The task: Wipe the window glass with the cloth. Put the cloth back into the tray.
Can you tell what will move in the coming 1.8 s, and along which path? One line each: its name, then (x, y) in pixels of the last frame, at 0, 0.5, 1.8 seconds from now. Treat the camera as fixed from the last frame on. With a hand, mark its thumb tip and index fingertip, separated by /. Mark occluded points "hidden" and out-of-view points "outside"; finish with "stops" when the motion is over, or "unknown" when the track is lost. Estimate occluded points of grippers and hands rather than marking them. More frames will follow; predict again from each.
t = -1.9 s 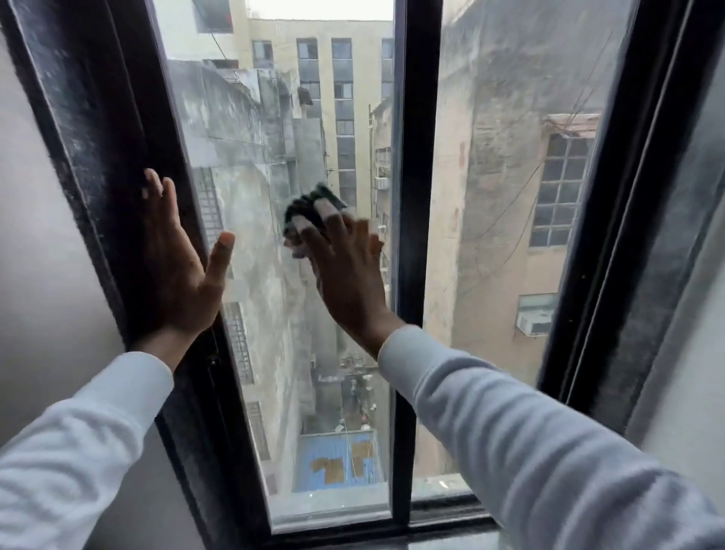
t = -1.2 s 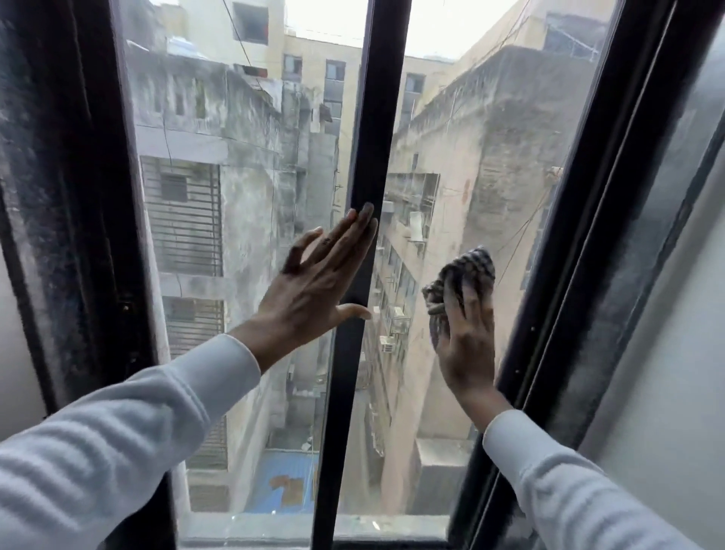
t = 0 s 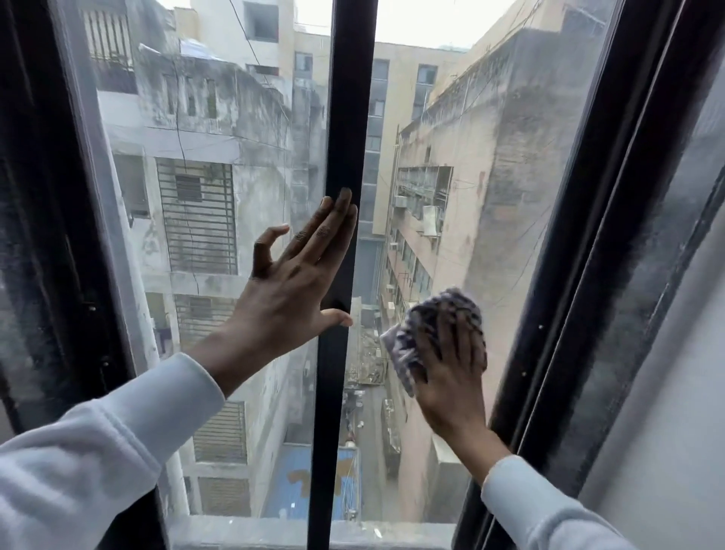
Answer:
checkered cloth: (435, 332) (467, 350) hidden
right hand: (411, 351)/(422, 308) (476, 376)/(465, 344) unknown

